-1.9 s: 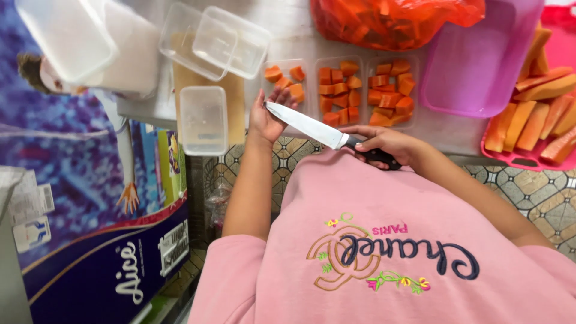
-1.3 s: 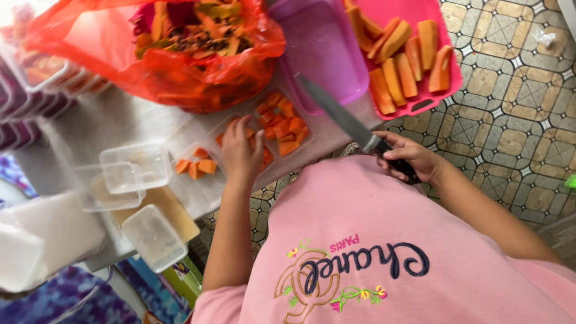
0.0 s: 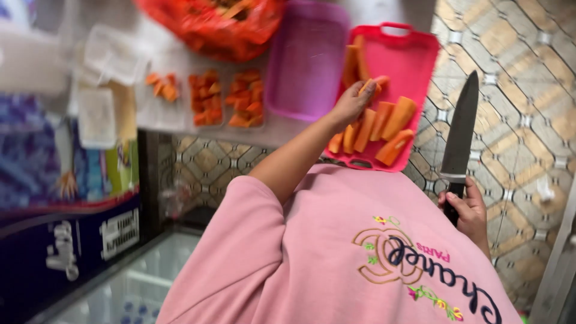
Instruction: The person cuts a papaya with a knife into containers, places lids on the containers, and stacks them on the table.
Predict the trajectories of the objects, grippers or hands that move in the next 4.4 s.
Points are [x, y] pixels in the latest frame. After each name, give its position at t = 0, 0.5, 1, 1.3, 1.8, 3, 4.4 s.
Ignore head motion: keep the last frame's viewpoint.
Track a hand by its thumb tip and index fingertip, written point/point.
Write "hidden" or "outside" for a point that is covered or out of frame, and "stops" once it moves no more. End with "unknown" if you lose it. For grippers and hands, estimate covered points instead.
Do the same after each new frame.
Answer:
black-handled kitchen knife: [459, 151] [279, 120] [201, 125] [192, 125] [193, 134] [345, 136] [477, 211]
peeled papaya strip: [373, 86] [225, 120] [160, 122] [162, 121] [168, 123] hidden hidden
peeled papaya strip: [362, 58] [362, 58] [362, 58] [362, 58] [362, 58] [362, 58] [368, 70]
left hand: [375, 82]/[385, 80] [221, 110]/[232, 104] [158, 112]/[167, 111] [158, 110]/[170, 111] [153, 111]/[178, 108] [278, 102]/[280, 85] [387, 60]/[381, 64]
right hand: [450, 193]/[452, 177] [317, 141]/[301, 124] [241, 138]/[217, 128] [223, 139]/[203, 124] [215, 147]/[198, 131] [337, 185]/[348, 169] [439, 245]/[466, 242]

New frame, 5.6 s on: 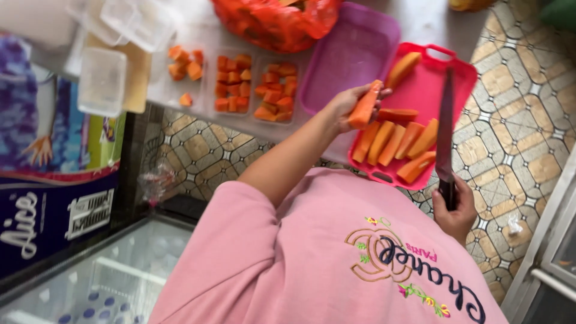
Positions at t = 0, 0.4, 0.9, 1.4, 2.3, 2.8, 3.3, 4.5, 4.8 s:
black-handled kitchen knife: [445, 142] [283, 116] [226, 108] [219, 109] [220, 115] [219, 110] [220, 115] [220, 109] [296, 138]
peeled papaya strip: [365, 104] [228, 105] [186, 99] [180, 97] [189, 100] [186, 98] [188, 94] hidden hidden
left hand: [373, 86]/[383, 88] [226, 93]/[239, 92] [172, 79]/[194, 87] [163, 69]/[193, 88] [173, 75]/[206, 93] [168, 72]/[203, 88] [165, 70]/[207, 83] [197, 89]/[179, 75] [203, 76]/[211, 62]
right hand: [436, 192]/[453, 176] [313, 139]/[302, 120] [261, 130]/[245, 112] [248, 130]/[235, 111] [246, 134]/[231, 114] [248, 135]/[237, 115] [245, 134]/[232, 114] [254, 127]/[237, 117] [323, 173]/[321, 148]

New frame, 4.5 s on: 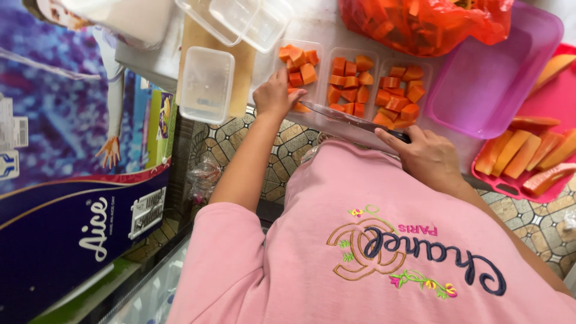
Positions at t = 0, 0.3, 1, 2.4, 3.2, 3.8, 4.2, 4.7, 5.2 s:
black-handled kitchen knife: [356, 121] [429, 150] outside [535, 156] [354, 126] [344, 128] [341, 126] [353, 133] [354, 134]
peeled papaya strip: [535, 122] [535, 122] [520, 117] [452, 108] [300, 106] [287, 102] [287, 104] hidden hidden
left hand: [305, 94]/[287, 79] [318, 80]/[331, 65] [508, 112]/[507, 104] [450, 102]/[447, 103] [300, 101]/[306, 97] [267, 76]/[301, 91] [272, 75]/[299, 94] [300, 88]/[285, 88] [297, 100]/[285, 86]
right hand: [400, 143]/[379, 132] [463, 190]/[467, 164] [575, 296]/outside [554, 202]/[569, 181] [394, 153]/[379, 136] [384, 153]/[369, 134] [373, 150]/[358, 130] [375, 150]/[366, 131] [374, 150]/[364, 132]

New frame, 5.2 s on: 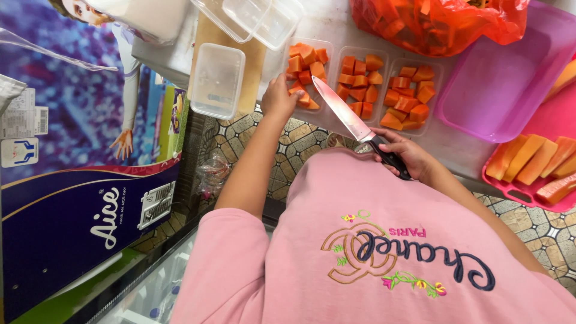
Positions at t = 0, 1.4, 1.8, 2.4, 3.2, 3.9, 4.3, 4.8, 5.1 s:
black-handled kitchen knife: [360, 130] [414, 133] [419, 131] [426, 134] [470, 154] [471, 158] [474, 157] [490, 143] [522, 74]
left hand: [304, 94]/[292, 79] [308, 93]/[307, 73] [291, 98]/[300, 78] [302, 86]/[296, 69] [363, 77]/[369, 74] [393, 107]/[406, 89] [394, 100]/[397, 100] [415, 113]/[433, 94] [379, 118]/[387, 98]
right hand: [380, 146]/[371, 128] [427, 172]/[426, 146] [430, 173]/[432, 146] [436, 180]/[440, 154] [459, 205]/[475, 182] [459, 207]/[477, 184] [461, 208]/[480, 185] [470, 189]/[492, 170] [489, 134]/[514, 100]

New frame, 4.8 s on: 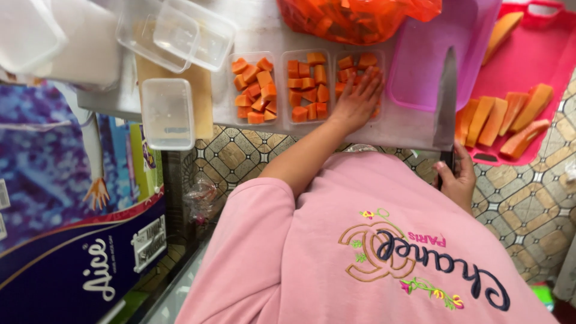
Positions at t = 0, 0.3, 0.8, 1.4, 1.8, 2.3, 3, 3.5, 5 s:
black-handled kitchen knife: [445, 117] [459, 45] [452, 37] [451, 44] [453, 54] stops
clear plastic lid: hidden hidden hidden hidden hidden outside [303, 83] [314, 89] [257, 90]
clear plastic lid: hidden hidden hidden hidden hidden [0, 37] [309, 83] [328, 90] [310, 89]
left hand: [371, 101]/[383, 80] [335, 116]/[337, 96] [201, 127]/[148, 124] [183, 106]/[117, 97] [77, 19]/outside [7, 21]/outside [311, 151]/[289, 83] [324, 150]/[302, 93] [283, 117]/[244, 98]
right hand: [438, 165]/[454, 142] [444, 108]/[458, 71] [432, 91]/[452, 60] [444, 102]/[479, 70] [465, 103]/[501, 70] [462, 109]/[497, 83] [296, 116]/[331, 34] [320, 117]/[347, 43] [308, 104]/[305, 59]

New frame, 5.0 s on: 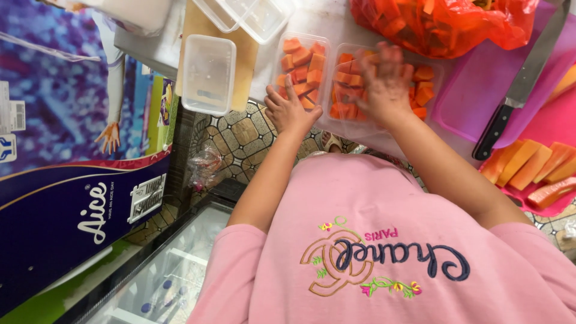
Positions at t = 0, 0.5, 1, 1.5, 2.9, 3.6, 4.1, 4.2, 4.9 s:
clear plastic lid: [356, 85] [356, 86] [356, 88] [357, 88] [352, 89] [353, 94] [350, 92] [350, 92] [294, 77]
clear container of papaya cubes: [353, 88] [353, 88] [353, 88] [353, 88] [353, 88] [353, 88] [345, 94] [345, 94] [290, 81]
left hand: [320, 107]/[286, 77] [313, 109]/[282, 76] [320, 109]/[292, 76] [325, 89]/[309, 58] [332, 118]/[335, 133] [343, 124]/[345, 131] [366, 126]/[360, 138] [366, 127]/[357, 139] [297, 121]/[294, 124]
right hand: [350, 99]/[361, 52] [331, 109]/[334, 65] [330, 108]/[339, 60] [328, 113]/[340, 58] [331, 116]/[332, 65] [327, 85]/[342, 56] [326, 84]/[340, 48] [326, 84]/[340, 49] [407, 76]/[400, 65]

